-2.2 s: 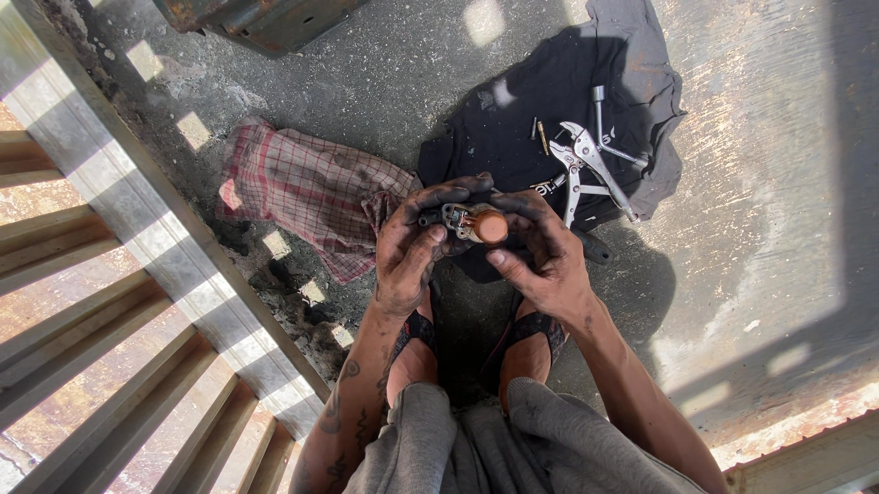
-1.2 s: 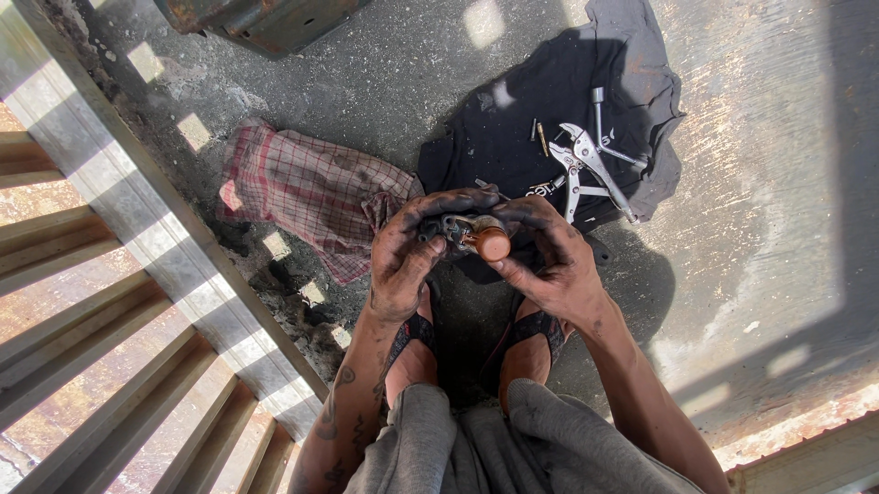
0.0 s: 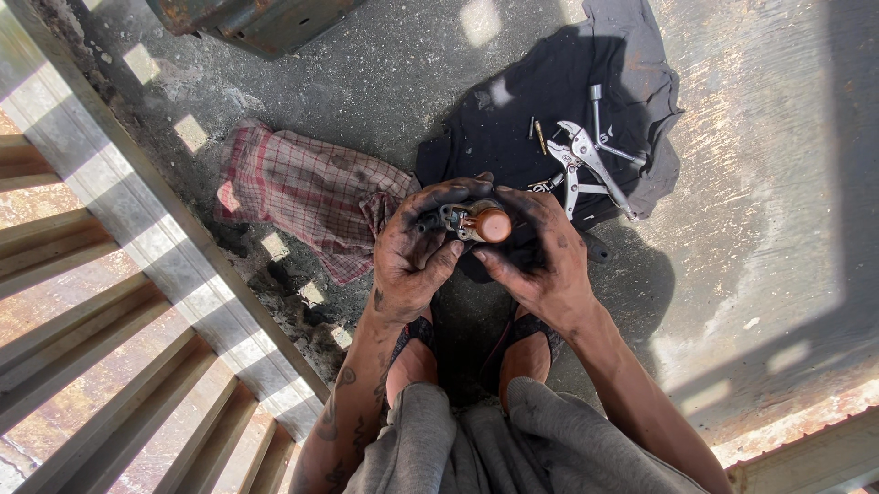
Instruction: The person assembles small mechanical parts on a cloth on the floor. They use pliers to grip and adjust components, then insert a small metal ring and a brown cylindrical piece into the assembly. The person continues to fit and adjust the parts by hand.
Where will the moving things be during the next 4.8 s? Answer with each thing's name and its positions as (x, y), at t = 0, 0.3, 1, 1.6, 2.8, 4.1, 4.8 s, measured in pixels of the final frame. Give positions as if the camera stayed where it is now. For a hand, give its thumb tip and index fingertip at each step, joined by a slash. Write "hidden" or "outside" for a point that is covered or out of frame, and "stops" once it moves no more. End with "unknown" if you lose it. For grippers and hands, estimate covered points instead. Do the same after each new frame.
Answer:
small metal assembly with brown cylinder: (470, 222) (471, 222) (466, 223) (466, 227) (458, 242) (470, 224) (472, 223)
left hand: (466, 236)/(468, 187) (467, 238)/(461, 183) (456, 239)/(446, 189) (451, 237)/(445, 191) (439, 242)/(447, 213) (462, 220)/(449, 176) (472, 232)/(447, 169)
right hand: (479, 246)/(503, 193) (484, 242)/(503, 196) (500, 242)/(525, 217) (505, 238)/(517, 221) (478, 231)/(476, 231) (486, 217)/(485, 205) (502, 224)/(501, 213)

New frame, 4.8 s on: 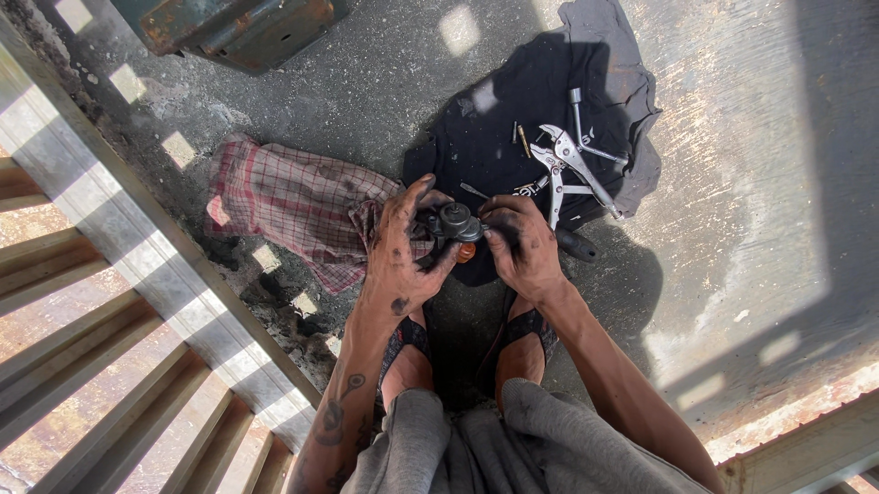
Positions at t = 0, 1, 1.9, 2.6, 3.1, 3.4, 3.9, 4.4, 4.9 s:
small metal assembly with brown cylinder: (457, 228) (441, 226) (447, 233) (444, 228) (452, 212) (452, 192) (447, 196) (442, 194) (471, 214)
silver locking pliers: (569, 173) (569, 173) (569, 173) (558, 165) (606, 178) (645, 173) (625, 166) stops
left hand: (458, 237)/(430, 176) (444, 228)/(430, 188) (433, 230)/(442, 206) (439, 223)/(442, 204) (444, 209)/(439, 192) (451, 183)/(448, 174) (434, 194)/(435, 178) (438, 192)/(434, 167) (454, 214)/(459, 198)
right hand: (488, 227)/(486, 217) (461, 219)/(456, 207) (451, 225)/(452, 218) (534, 210)/(590, 153) (590, 200)/(623, 157) (634, 188)/(661, 157) (614, 182)/(642, 168) (491, 211)/(489, 214) (496, 205)/(488, 197)

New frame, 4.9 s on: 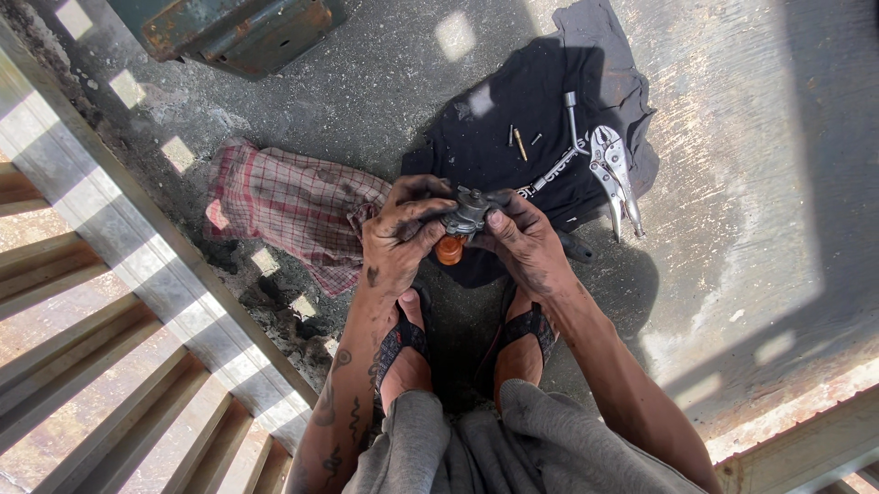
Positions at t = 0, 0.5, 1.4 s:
small metal assembly with brown cylinder: (464, 220) (454, 209) (431, 226)
left hand: (447, 220)/(452, 203) (426, 215)/(436, 188) (411, 217)/(418, 202)
right hand: (489, 210)/(481, 202) (470, 213)/(474, 191) (484, 229)/(483, 194)

